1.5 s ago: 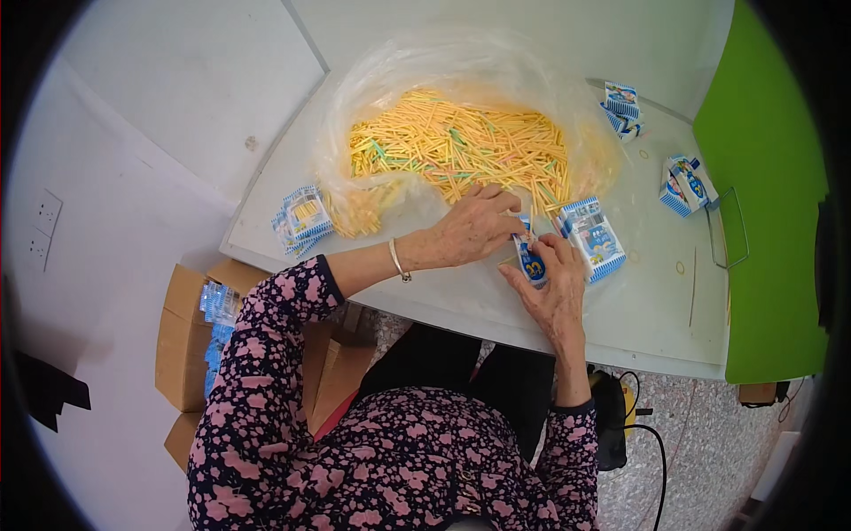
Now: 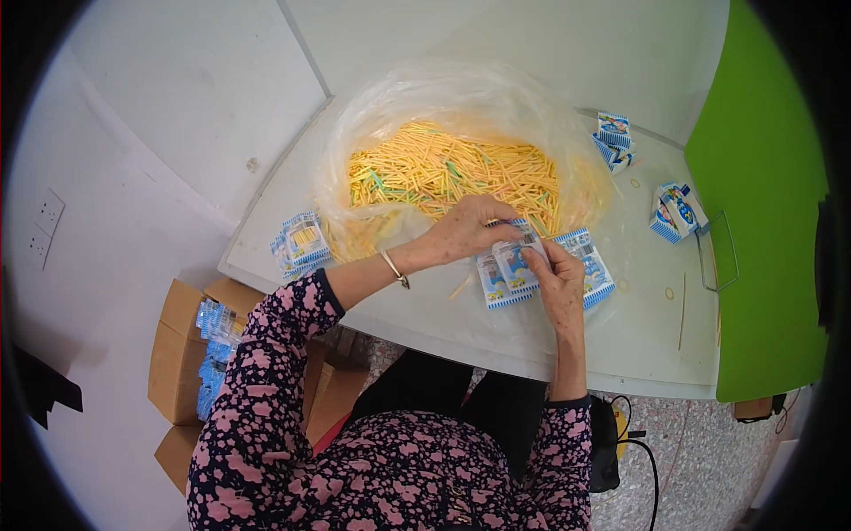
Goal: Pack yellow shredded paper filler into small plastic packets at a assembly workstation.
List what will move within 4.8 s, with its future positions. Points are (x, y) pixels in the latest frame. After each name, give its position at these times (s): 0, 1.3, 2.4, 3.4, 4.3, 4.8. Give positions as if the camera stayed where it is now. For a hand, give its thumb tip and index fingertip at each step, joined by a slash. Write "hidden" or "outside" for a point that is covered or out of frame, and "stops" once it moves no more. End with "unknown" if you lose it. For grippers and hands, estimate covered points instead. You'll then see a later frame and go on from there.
blue and white plastic packet: (520, 256) (493, 270) (540, 186) (525, 185) (514, 241) (509, 246)
bunch of yellow paper sticks: hidden hidden (473, 153) (485, 177) (491, 176) (498, 194)
left hand: (515, 239)/(515, 221) (456, 176)/(460, 168) (482, 143)/(491, 147) (482, 149)/(495, 157) (499, 157)/(519, 175) (509, 184)/(522, 205)
right hand: (528, 250)/(525, 247) (506, 268)/(505, 277) (541, 190)/(531, 184) (542, 187)/(536, 182) (523, 238)/(514, 241) (520, 244)/(510, 243)

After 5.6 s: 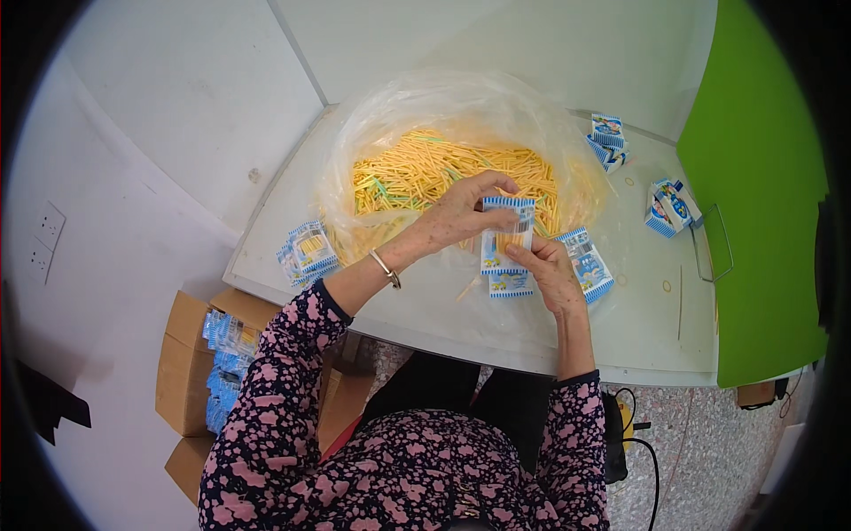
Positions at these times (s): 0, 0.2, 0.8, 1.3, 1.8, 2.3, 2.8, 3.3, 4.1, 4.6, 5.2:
blue and white plastic packet: (507, 235) (505, 238) (496, 242) (295, 239) (309, 246) stops
blue and white plastic packet: (511, 280) (511, 280) (511, 280) (497, 268) (497, 257) (501, 267) (505, 267) (509, 269) (536, 255) (551, 184) (540, 196)
bunch of yellow paper sticks: (508, 239) (506, 242) (497, 248) (298, 243) (303, 245) stops
bunch of yellow and green paper sticks: hidden hidden hidden hidden hidden hidden hidden hidden (483, 158) (504, 233) (489, 210)
left hand: (510, 219)/(513, 195) (514, 224)/(519, 197) (505, 231)/(509, 203) (306, 223)/(304, 213) (370, 206)/(357, 182) (509, 253)/(504, 242) (504, 242)/(496, 237) (464, 194)/(468, 181) (480, 175)/(473, 175) (510, 216)/(520, 230) (507, 205)/(513, 210)
right hand: (511, 245)/(503, 239) (508, 250)/(501, 246) (502, 257)/(497, 252) (523, 266)/(545, 257) (529, 256)/(537, 253) (516, 258)/(517, 253) (514, 257)/(514, 263) (515, 260)/(520, 272) (535, 242)/(532, 260) (547, 183)/(540, 183) (555, 195)/(549, 197)

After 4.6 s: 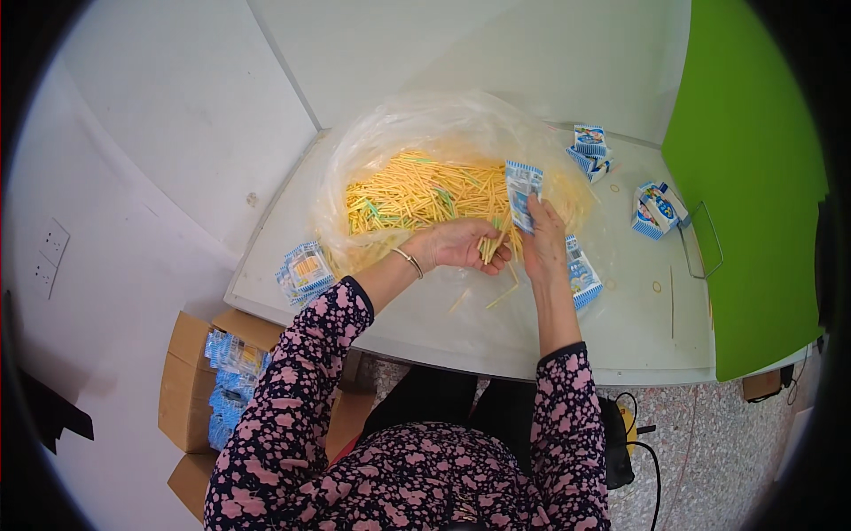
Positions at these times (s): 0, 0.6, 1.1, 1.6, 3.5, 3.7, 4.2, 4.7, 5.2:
blue and white plastic packet: (525, 195) (522, 208) (501, 255) (502, 258) (493, 248) (493, 251) (488, 253) (473, 250) (302, 265)
bunch of yellow and green paper sticks: (491, 247) (474, 225) (466, 188) (478, 198) (493, 254) (493, 256) (487, 259) (472, 259) (302, 269)
left hand: (496, 231)/(506, 243) (492, 220)/(499, 224) (477, 177)/(485, 189) (494, 198)/(506, 218) (499, 235)/(504, 213) (502, 238)/(507, 217) (504, 245)/(507, 224) (483, 239)/(485, 224) (304, 248)/(305, 240)
right hand: (529, 196)/(522, 196) (537, 206)/(532, 209) (510, 252)/(505, 256) (510, 255)/(503, 256) (497, 262)/(489, 258) (495, 264)/(488, 262) (492, 268)/(483, 268) (494, 270)/(490, 262) (575, 267)/(590, 258)

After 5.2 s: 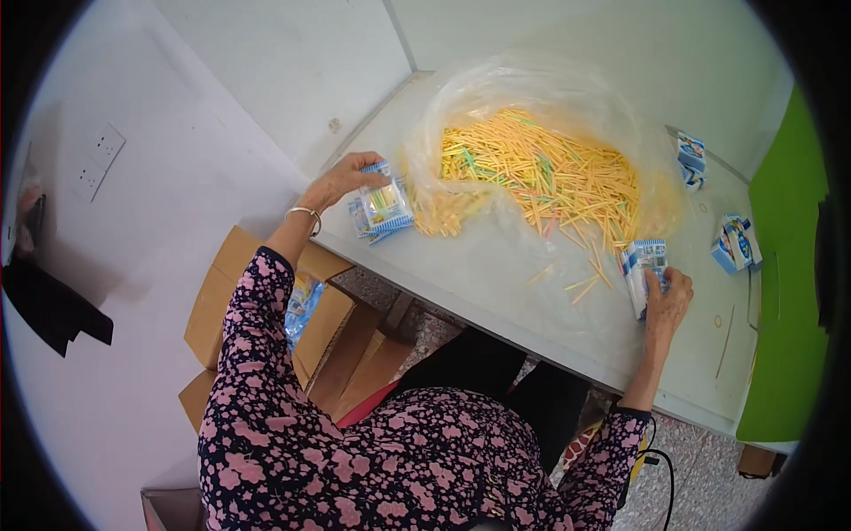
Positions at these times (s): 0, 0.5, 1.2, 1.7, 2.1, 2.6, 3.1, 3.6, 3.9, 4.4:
blue and white plastic packet: (644, 275) (628, 253) (589, 257) (584, 258) (562, 271) (566, 263) (621, 220) (621, 193) stops
bunch of yellow paper sticks: hidden hidden hidden hidden hidden hidden (572, 154) (589, 186) (587, 182) (588, 189)
left hand: (388, 183)/(389, 174) (540, 209)/(536, 188) (583, 234)/(581, 227) (582, 214)/(580, 201) (580, 200)/(577, 171) (566, 175)/(566, 167) (580, 147)/(580, 162) (601, 175)/(603, 179) (602, 188)/(600, 182) (593, 178)/(597, 179)
right hand: (651, 275)/(667, 271) (638, 258)/(645, 251) (594, 258)/(594, 258) (594, 260)/(592, 269) (574, 269)/(575, 278) (576, 263)/(576, 272) (618, 225)/(610, 220) (616, 197)/(609, 186) stops

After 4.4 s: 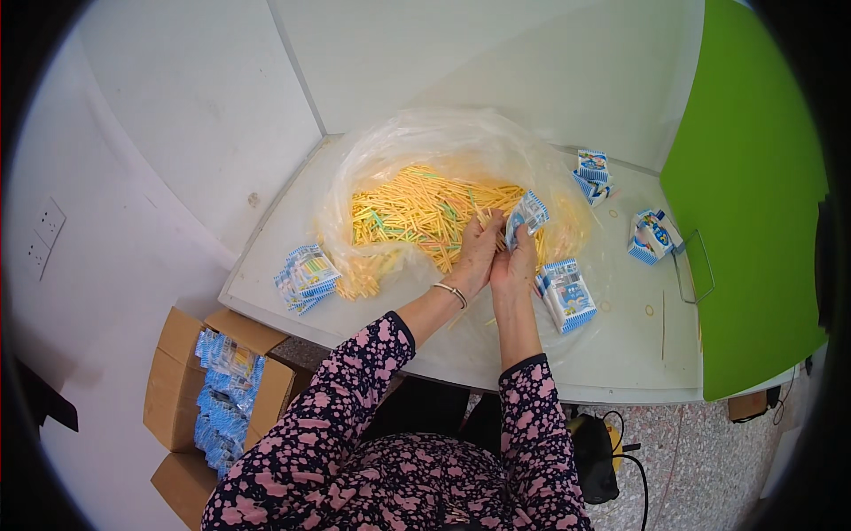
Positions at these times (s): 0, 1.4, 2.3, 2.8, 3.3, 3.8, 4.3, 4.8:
blue and white plastic packet: (525, 219) (507, 272) (564, 259) (560, 273) (554, 273) (539, 276) (518, 280) (513, 284)
bunch of yellow paper sticks: (495, 226) (499, 230) (562, 263) (558, 277) (551, 278) (537, 283) (515, 286) (510, 290)
left hand: (497, 215)/(502, 214) (508, 221)/(516, 235) (503, 316)/(500, 301) (499, 293)/(507, 282) (482, 245)/(484, 240) (485, 242)/(482, 241) (510, 218)/(505, 221) (514, 224)/(516, 229)
right hand: (523, 223)/(517, 215) (513, 270)/(505, 269) (570, 254)/(558, 248) (566, 269)/(554, 264) (560, 272)/(550, 264) (546, 276)/(538, 267) (527, 277)/(517, 275) (521, 281)/(509, 275)

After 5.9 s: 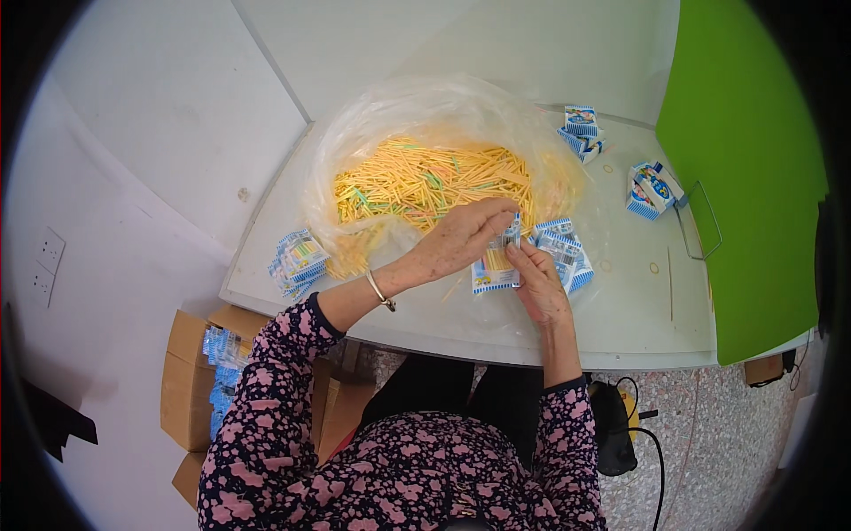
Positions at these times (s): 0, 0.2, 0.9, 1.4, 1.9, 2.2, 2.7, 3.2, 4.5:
blue and white plastic packet: (496, 255) (495, 253) (466, 247) (291, 245) (298, 248) stops
blue and white plastic packet: (558, 254) (558, 254) (558, 254) (540, 264) (537, 264) (541, 260) (525, 242) (498, 246) (485, 266)
bunch of yellow paper sticks: (496, 260) (494, 259) (467, 254) (293, 249) (300, 250) (300, 250) (300, 250) (300, 250) hidden
left hand: (506, 217)/(511, 207) (508, 219)/(514, 200) (480, 228)/(482, 207) (285, 222)/(282, 216) (421, 214)/(415, 195) (527, 234)/(523, 214) (510, 242)/(504, 230) (506, 242)/(501, 236) (475, 192)/(480, 182)
right hand: (509, 249)/(494, 238) (511, 246)/(495, 237) (501, 255)/(501, 251) (555, 258)/(574, 255) (557, 258)/(566, 254) (556, 253)/(563, 250) (548, 236)/(548, 234) (512, 250)/(517, 257) (496, 260)/(511, 274)

